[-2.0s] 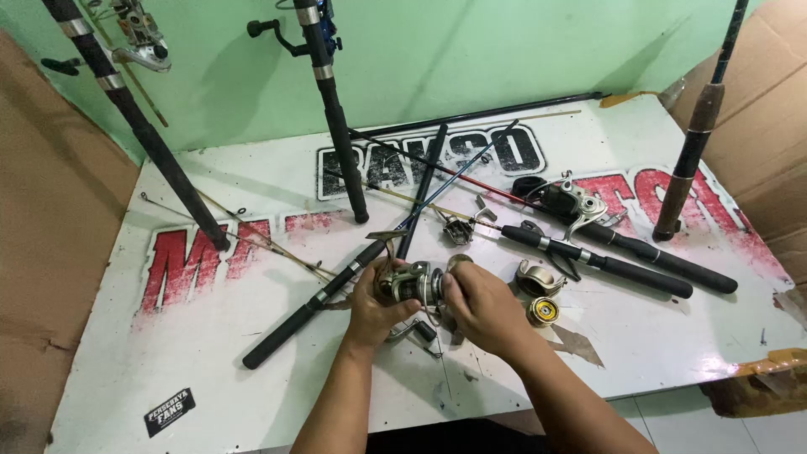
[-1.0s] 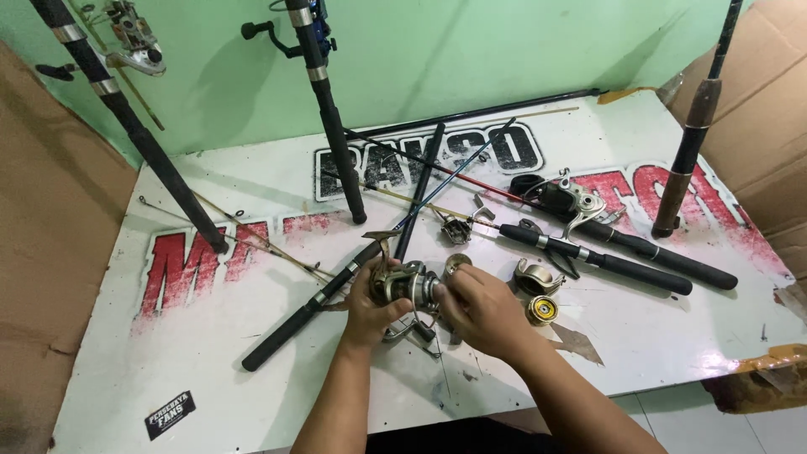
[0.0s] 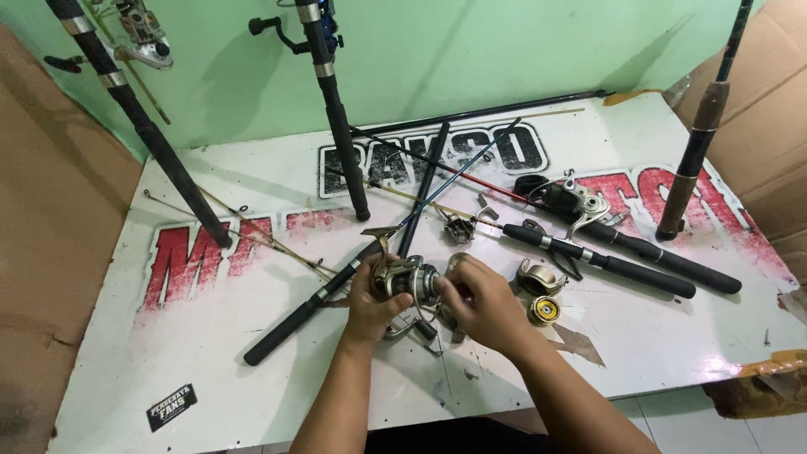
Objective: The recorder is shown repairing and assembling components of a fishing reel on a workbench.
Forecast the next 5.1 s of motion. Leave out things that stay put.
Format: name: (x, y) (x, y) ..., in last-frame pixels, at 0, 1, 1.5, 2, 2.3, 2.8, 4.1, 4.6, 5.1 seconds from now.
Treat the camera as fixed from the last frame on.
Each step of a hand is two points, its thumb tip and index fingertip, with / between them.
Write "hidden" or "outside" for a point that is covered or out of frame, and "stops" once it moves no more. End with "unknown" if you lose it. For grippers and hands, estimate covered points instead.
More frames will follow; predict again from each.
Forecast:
right hand: (440, 283)/(449, 290) (449, 282)/(454, 285) (445, 288)/(447, 284) (445, 289)/(434, 281) (445, 286)/(432, 279) (438, 285)/(438, 279) (442, 283)/(436, 274) (443, 282)/(439, 272) (442, 282)/(451, 286)

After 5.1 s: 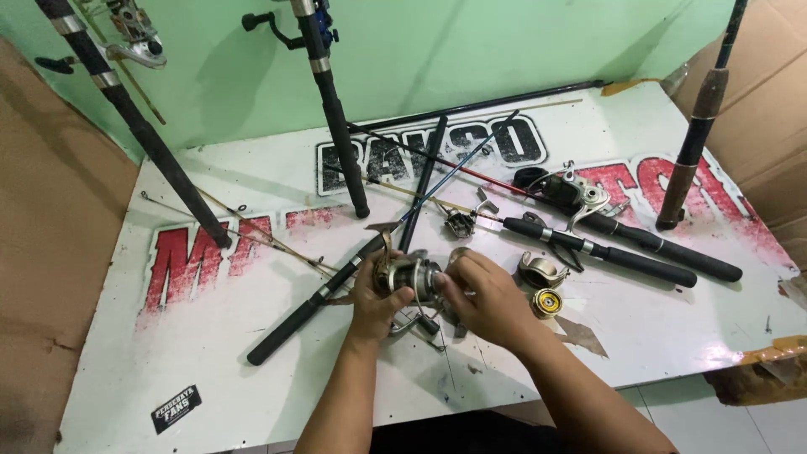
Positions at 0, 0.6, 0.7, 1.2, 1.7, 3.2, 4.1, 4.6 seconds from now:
left hand: (413, 289)/(398, 253) (405, 284)/(392, 253) (407, 286)/(393, 252) (398, 281)/(392, 253) (410, 289)/(386, 249) (416, 290)/(391, 248) (403, 283)/(393, 250) (403, 285)/(395, 252)
right hand: (440, 276)/(449, 280) (436, 283)/(434, 271) (435, 280)/(438, 276) (440, 277)/(425, 274) (431, 278)/(438, 280) (439, 282)/(442, 267) (443, 288)/(433, 266) (439, 280)/(437, 272)

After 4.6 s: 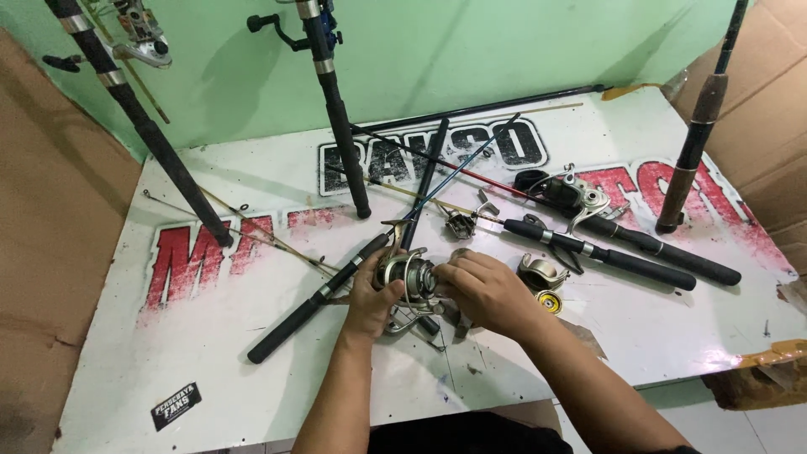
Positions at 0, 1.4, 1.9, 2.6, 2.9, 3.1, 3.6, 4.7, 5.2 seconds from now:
silver spinning fishing reel: (406, 274) (414, 246) (404, 245) (387, 241) (388, 241) (395, 241) (406, 241) (387, 240) (391, 240)
left hand: (403, 284)/(395, 251) (412, 276)/(398, 262) (399, 264)/(391, 250) (388, 264)/(379, 256) (389, 262)/(383, 252) (394, 264)/(384, 251) (402, 269)/(395, 258) (395, 263)/(383, 249) (395, 264)/(381, 247)
right hand: (439, 278)/(437, 270) (434, 255)/(442, 229) (425, 265)/(431, 235) (436, 286)/(438, 298) (433, 275)/(436, 286) (426, 273)/(437, 237) (420, 269)/(428, 232) (437, 277)/(447, 301) (447, 267)/(453, 288)

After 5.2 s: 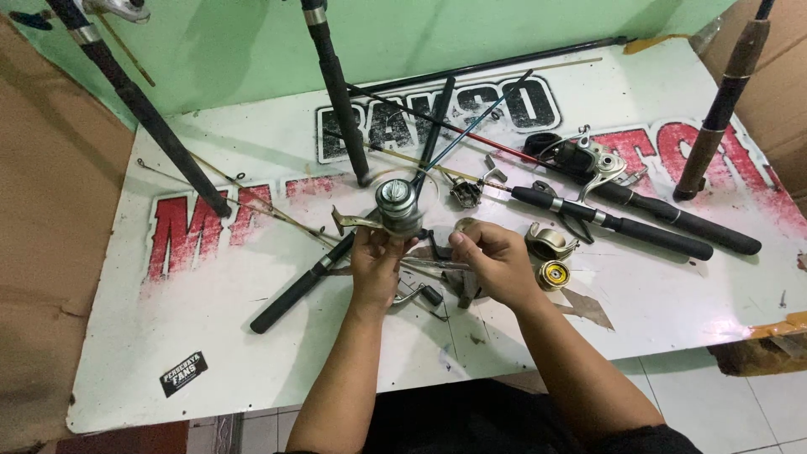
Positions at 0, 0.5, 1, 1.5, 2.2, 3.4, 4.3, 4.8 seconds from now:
silver spinning fishing reel: (396, 208) (405, 211) (410, 211) (402, 208) (414, 216) (403, 210) (433, 223) (428, 220)
left hand: (400, 233)/(385, 215) (408, 235)/(396, 219) (414, 236)/(400, 217) (409, 234)/(393, 222) (419, 240)/(402, 236) (407, 236)/(391, 223) (420, 242)/(417, 229) (410, 236)/(409, 217)
right hand: (455, 236)/(461, 258) (429, 238)/(449, 187) (440, 228)/(443, 200) (435, 262)/(425, 261) (433, 229)/(449, 189) (456, 236)/(460, 253) (459, 242)/(464, 206) (455, 241)/(457, 210)

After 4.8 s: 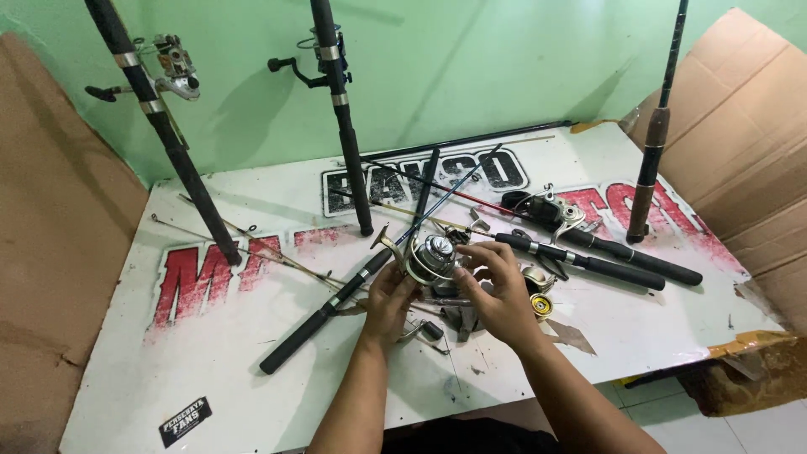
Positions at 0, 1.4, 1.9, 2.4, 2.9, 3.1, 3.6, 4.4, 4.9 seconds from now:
silver spinning fishing reel: (429, 259) (430, 261) (431, 261) (418, 255) (424, 240) (426, 235) (425, 243) (418, 243) (425, 242)
left hand: (411, 276)/(410, 261) (408, 270)/(411, 250) (407, 269)/(408, 253) (397, 269)/(399, 250) (405, 256)/(398, 239) (416, 247)/(405, 229) (420, 268)/(415, 260) (421, 262)/(408, 253) (419, 263)/(411, 248)
right hand: (455, 270)/(454, 245) (451, 274)/(449, 248) (451, 272)/(448, 247) (436, 259)/(434, 238) (452, 244)/(452, 222) (441, 254)/(451, 225) (445, 247)/(453, 221) (436, 248)/(443, 223) (441, 257)/(448, 241)

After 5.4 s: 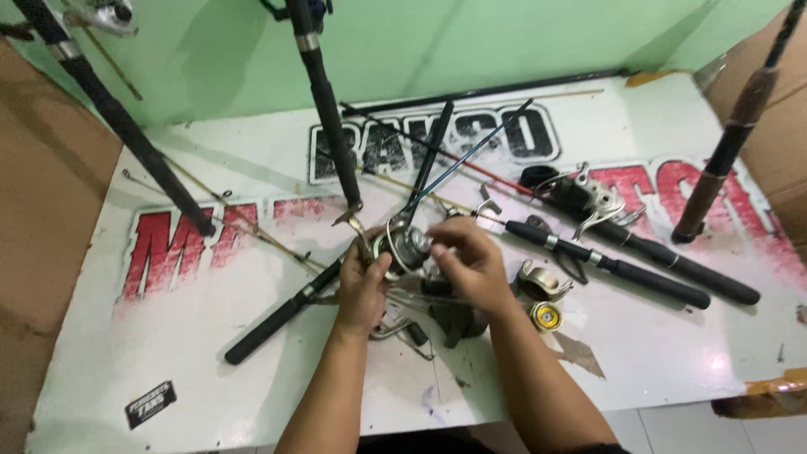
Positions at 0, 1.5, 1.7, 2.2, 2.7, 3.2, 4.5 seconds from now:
silver spinning fishing reel: (402, 247) (395, 256) (396, 258) (398, 259) (403, 267) (400, 256) (390, 271)
left hand: (391, 254)/(384, 230) (379, 251)/(380, 241) (377, 248)/(381, 239) (382, 248)/(385, 241) (385, 247)/(390, 243) (366, 234)/(391, 233) (368, 235)/(385, 250)
right hand: (432, 247)/(428, 230) (425, 258)/(425, 253) (426, 262)/(427, 255) (427, 266)/(430, 260) (430, 275)/(434, 264) (433, 260)/(428, 241) (422, 271)/(417, 262)

